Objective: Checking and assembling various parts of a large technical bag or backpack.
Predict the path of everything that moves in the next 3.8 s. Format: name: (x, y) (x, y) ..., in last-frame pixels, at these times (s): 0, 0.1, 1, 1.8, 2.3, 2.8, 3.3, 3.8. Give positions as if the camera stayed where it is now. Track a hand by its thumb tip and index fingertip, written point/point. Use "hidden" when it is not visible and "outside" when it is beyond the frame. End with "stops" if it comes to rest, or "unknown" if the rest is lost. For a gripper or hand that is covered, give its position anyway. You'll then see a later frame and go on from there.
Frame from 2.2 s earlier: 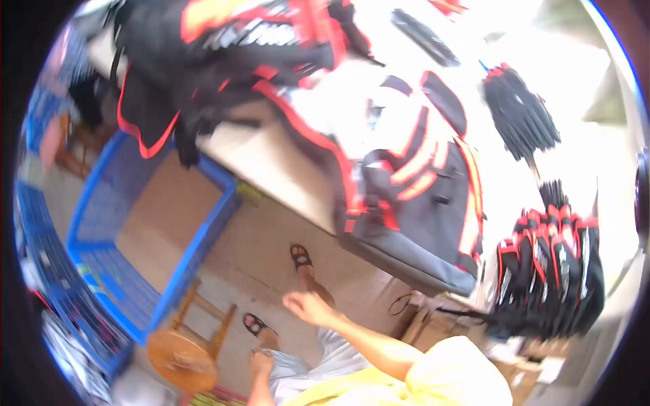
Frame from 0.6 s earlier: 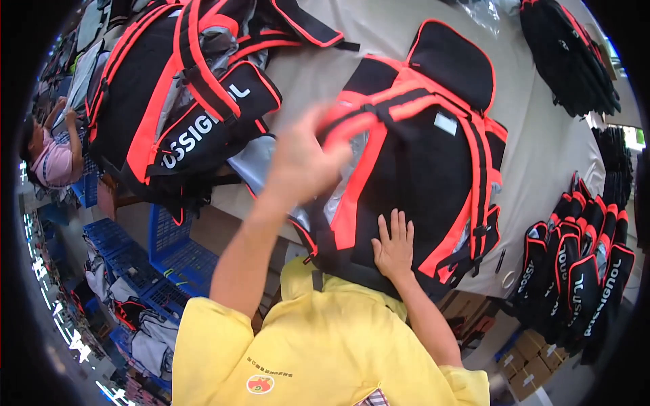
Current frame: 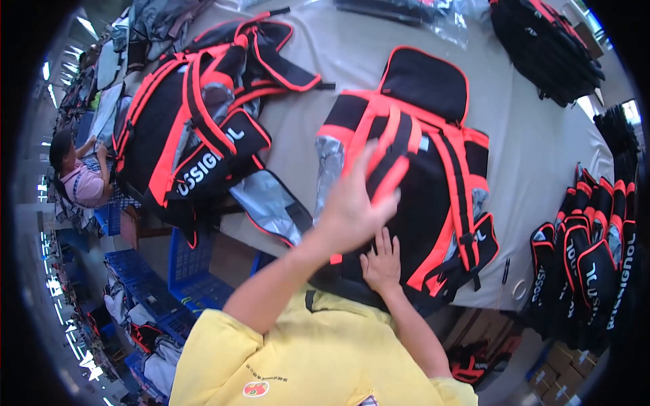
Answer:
black and neon-orange backpack: (406, 193) (403, 188) (406, 201) (414, 205) (397, 210) (406, 209) (402, 202) (410, 197)
small black thread snips: (506, 271) (506, 271) hidden hidden (502, 265) (517, 271) (325, 232) (316, 225)
left hand: (393, 198)/(371, 146) (389, 250)/(376, 202) (321, 274)/(311, 270) (319, 241)/(317, 232) (301, 229)/(304, 217) (316, 219)/(320, 215) (325, 226)/(326, 224) (328, 225)/(329, 226)
right hand: (362, 257)/(367, 235) (360, 262)/(365, 238) (347, 216)/(333, 204) (347, 228)/(346, 208) (504, 265)/(505, 263) (511, 267)/(515, 272) (331, 240)/(337, 233) (320, 232)/(325, 229)

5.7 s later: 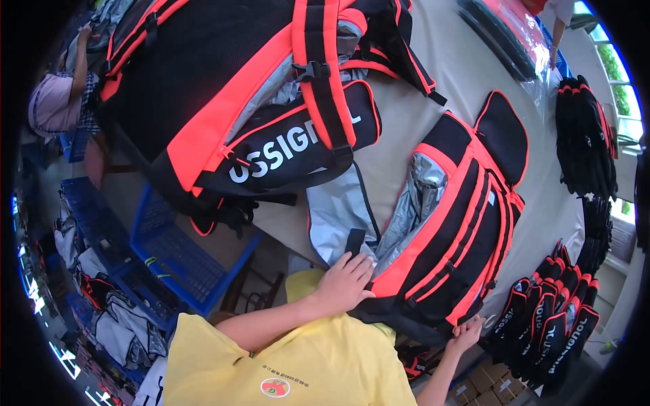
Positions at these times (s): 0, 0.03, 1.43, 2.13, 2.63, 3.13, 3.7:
black and neon-orange backpack: (447, 228) (445, 230) (435, 226) (445, 228) (432, 210) (421, 219) (431, 224)
small black thread snips: (486, 321) (486, 321) hidden hidden hidden hidden (485, 299)
left hand: (373, 295)/(371, 267) (372, 296)/(370, 269) (422, 193)/(417, 202) (479, 247)/(470, 245) (394, 242)/(382, 214) (319, 240)/(303, 221) (320, 234)/(304, 211)
right hand: (483, 318)/(476, 314) (482, 320)/(475, 318) (464, 235)/(482, 217) (454, 227)/(466, 215) (456, 227)/(465, 213) (451, 222)/(460, 210) outside

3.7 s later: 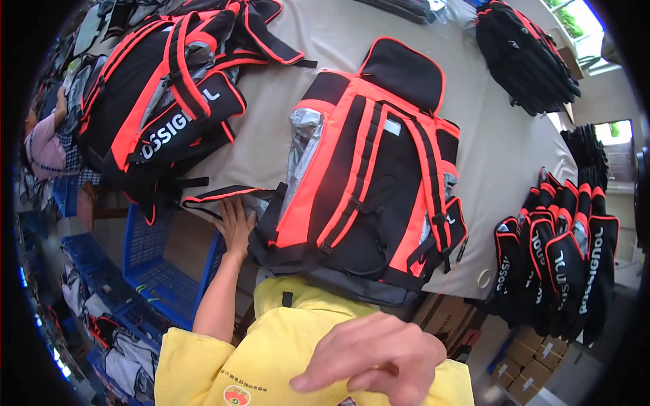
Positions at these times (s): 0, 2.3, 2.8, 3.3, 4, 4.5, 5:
black and neon-orange backpack: (366, 183) (364, 189) (364, 189) (377, 173) (376, 165) (372, 149) (371, 175)

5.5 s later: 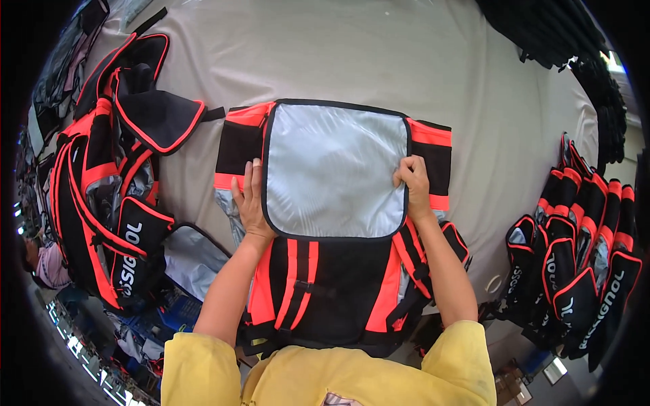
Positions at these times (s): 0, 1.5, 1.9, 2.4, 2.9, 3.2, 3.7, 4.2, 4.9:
black and neon-orange backpack: (335, 233) (321, 232) (323, 237) (336, 225) (331, 236) (335, 240) (327, 245) (322, 260) (342, 302)
left hand: (287, 197)/(269, 166) (304, 306)/(295, 284) (247, 213)/(244, 179) (235, 164)/(266, 154) (227, 167)/(255, 158) (232, 166)/(260, 160) (232, 181)/(264, 178) (305, 318)/(313, 296) (371, 299)/(365, 288)

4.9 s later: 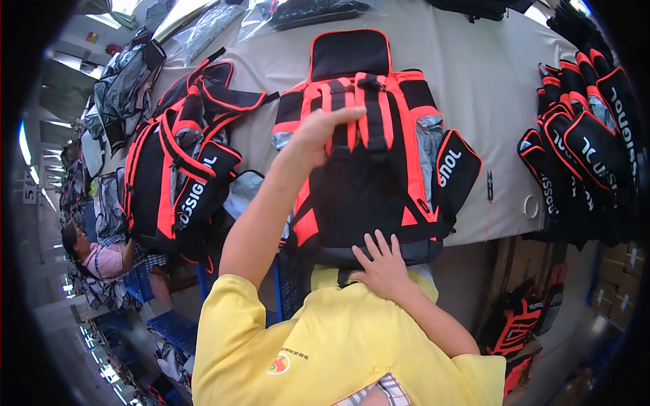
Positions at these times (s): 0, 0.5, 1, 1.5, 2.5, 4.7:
black and neon-orange backpack: (361, 162) (366, 167) (360, 180) (356, 175) (348, 185) (382, 161)
left hand: (363, 111)/(361, 114) (334, 81)/(336, 82) (296, 163)/(283, 164) (287, 255)/(283, 251) (370, 244)/(366, 230) (333, 204)/(329, 188)
right hand: (352, 269)/(355, 241) (355, 279)/(353, 248) (383, 268)/(383, 251) (384, 260)/(382, 246) (411, 258)/(394, 245) (427, 248)/(423, 237)

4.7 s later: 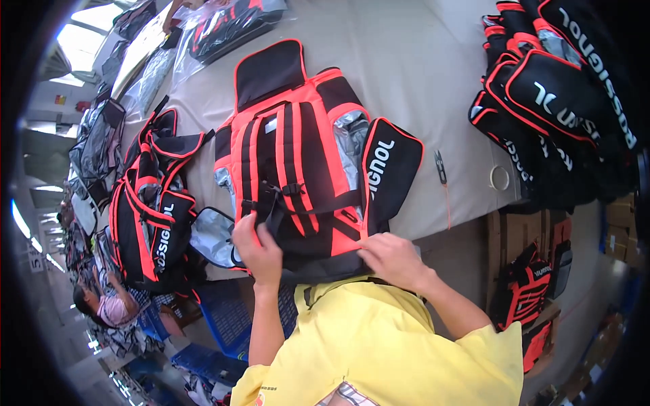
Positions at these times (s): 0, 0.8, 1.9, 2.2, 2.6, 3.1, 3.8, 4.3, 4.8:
black and neon-orange backpack: (300, 178) (301, 177) (304, 166) (303, 174) (303, 166) (292, 161) (298, 178) (293, 183) (285, 149)
left hand: (265, 228)/(257, 215) (338, 229)/(331, 209) (345, 181)/(315, 167) (347, 186)/(320, 167) (369, 170)/(360, 155) (354, 184)/(348, 194) (277, 219)/(277, 214) (311, 269)/(310, 244) (212, 183)/(218, 170)
right hand: (366, 255)/(361, 244) (366, 230)/(367, 218) (421, 223)/(421, 220) (426, 222)/(426, 220) (427, 210)/(427, 214) (426, 223)/(423, 225) (402, 177)/(401, 172) (386, 165)/(383, 165) (308, 249)/(328, 225)

